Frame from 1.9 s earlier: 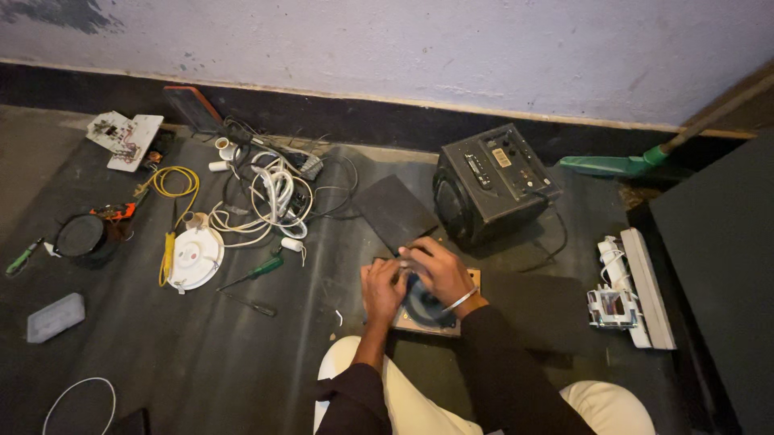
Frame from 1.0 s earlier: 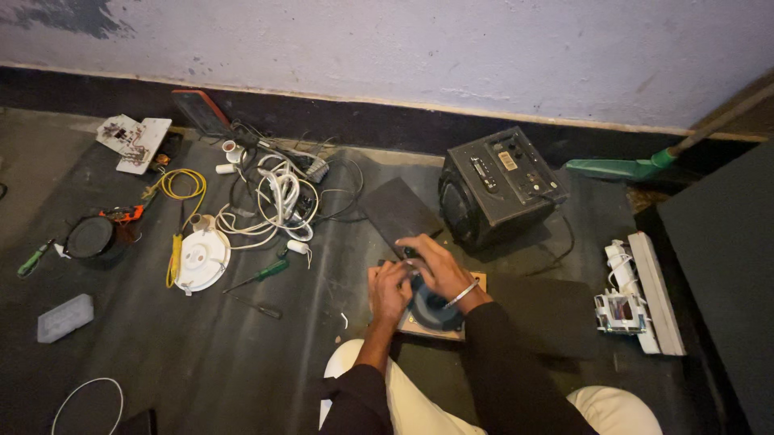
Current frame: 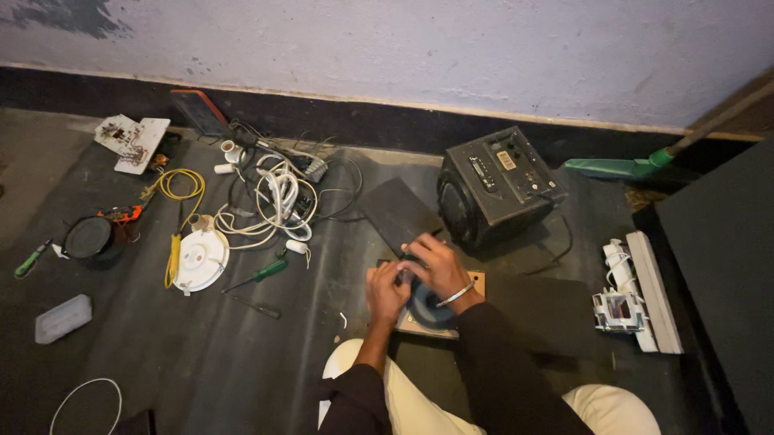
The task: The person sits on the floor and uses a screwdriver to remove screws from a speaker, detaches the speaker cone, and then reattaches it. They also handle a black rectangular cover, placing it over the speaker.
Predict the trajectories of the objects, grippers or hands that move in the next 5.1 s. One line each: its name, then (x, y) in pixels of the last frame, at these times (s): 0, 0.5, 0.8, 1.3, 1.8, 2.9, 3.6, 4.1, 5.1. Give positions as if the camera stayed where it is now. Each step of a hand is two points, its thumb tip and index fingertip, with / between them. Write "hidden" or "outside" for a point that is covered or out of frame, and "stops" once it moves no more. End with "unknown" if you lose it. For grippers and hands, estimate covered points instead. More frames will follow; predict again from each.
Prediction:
right hand: (402, 264)/(406, 247) (410, 263)/(401, 244) (400, 263)/(395, 249) (406, 265)/(403, 248) (405, 266)/(413, 256) (410, 265)/(410, 249) (420, 265)/(410, 247) (407, 264)/(407, 251) (416, 260)/(410, 249)

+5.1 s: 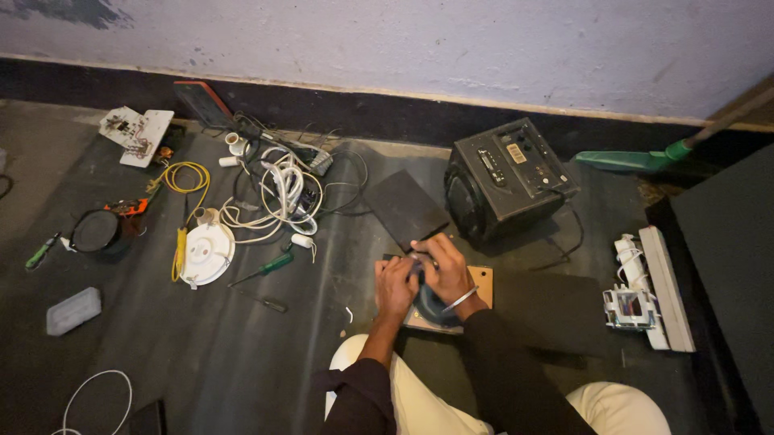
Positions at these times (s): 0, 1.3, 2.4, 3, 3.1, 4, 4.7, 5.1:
black rectangular speaker cover: (406, 209) (406, 209) (402, 213) (405, 223) (415, 230) (468, 278) (456, 306) (453, 303)
small green-handled screwdriver: (415, 257) (481, 348) hidden hidden hidden hidden (474, 350) (474, 350)
left hand: (414, 274)/(415, 262) (422, 268)/(422, 262) (416, 268)/(414, 260) (414, 267)/(410, 263) (414, 272)/(408, 270) (492, 351)/(503, 314) (432, 305)/(407, 282) (441, 309)/(415, 283)
right hand: (422, 255)/(416, 243) (472, 342)/(482, 333) (415, 228)/(423, 242) (434, 224)/(440, 234) (446, 238)/(451, 246) (501, 296)/(500, 291) (493, 311)/(501, 288) (474, 358)/(492, 287)

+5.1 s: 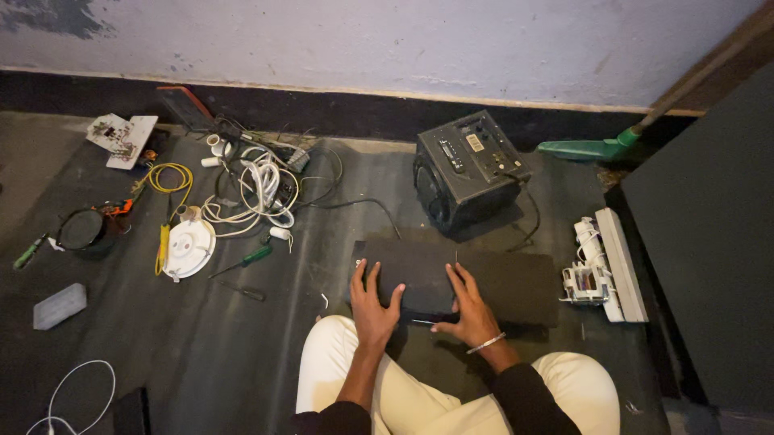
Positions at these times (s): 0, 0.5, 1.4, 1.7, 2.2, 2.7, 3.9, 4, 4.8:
left hand: (401, 287)/(376, 264) (401, 286)/(383, 269) (428, 295)/(408, 246) (421, 317)/(409, 247) (421, 318)/(411, 247) (421, 318)/(410, 247) (423, 315)/(412, 245) (423, 314)/(413, 244) (390, 226)/(398, 236)
right hand: (434, 332)/(448, 265) (443, 322)/(450, 270) (443, 324)/(444, 281) (459, 281)/(449, 281) (435, 257)/(435, 271) (436, 220)/(448, 241) (428, 253)/(430, 276) (435, 254)/(436, 278) (436, 260)/(441, 284)

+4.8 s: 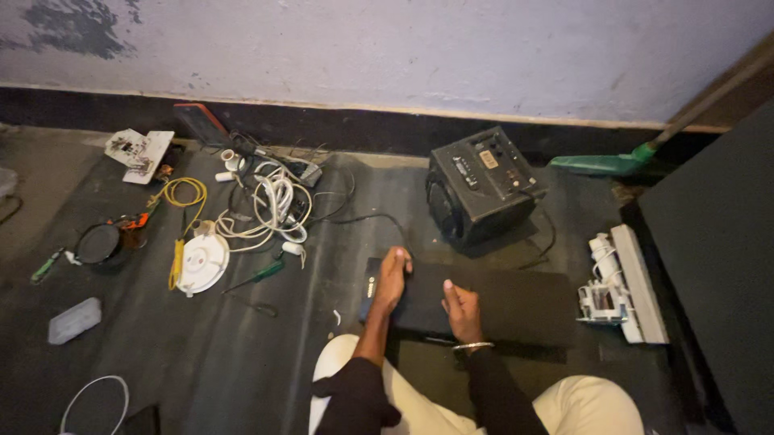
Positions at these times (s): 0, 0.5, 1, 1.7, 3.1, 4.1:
left hand: (402, 248)/(410, 257) (415, 272)/(420, 280) (428, 296)/(425, 280) (391, 288)/(365, 279) (390, 285)/(349, 284) (421, 306)/(347, 287)
right hand: (449, 282)/(455, 306) (446, 286)/(452, 310) (489, 308)/(505, 286) (536, 301)/(573, 300) (549, 298)/(585, 302) (533, 302)/(584, 300)

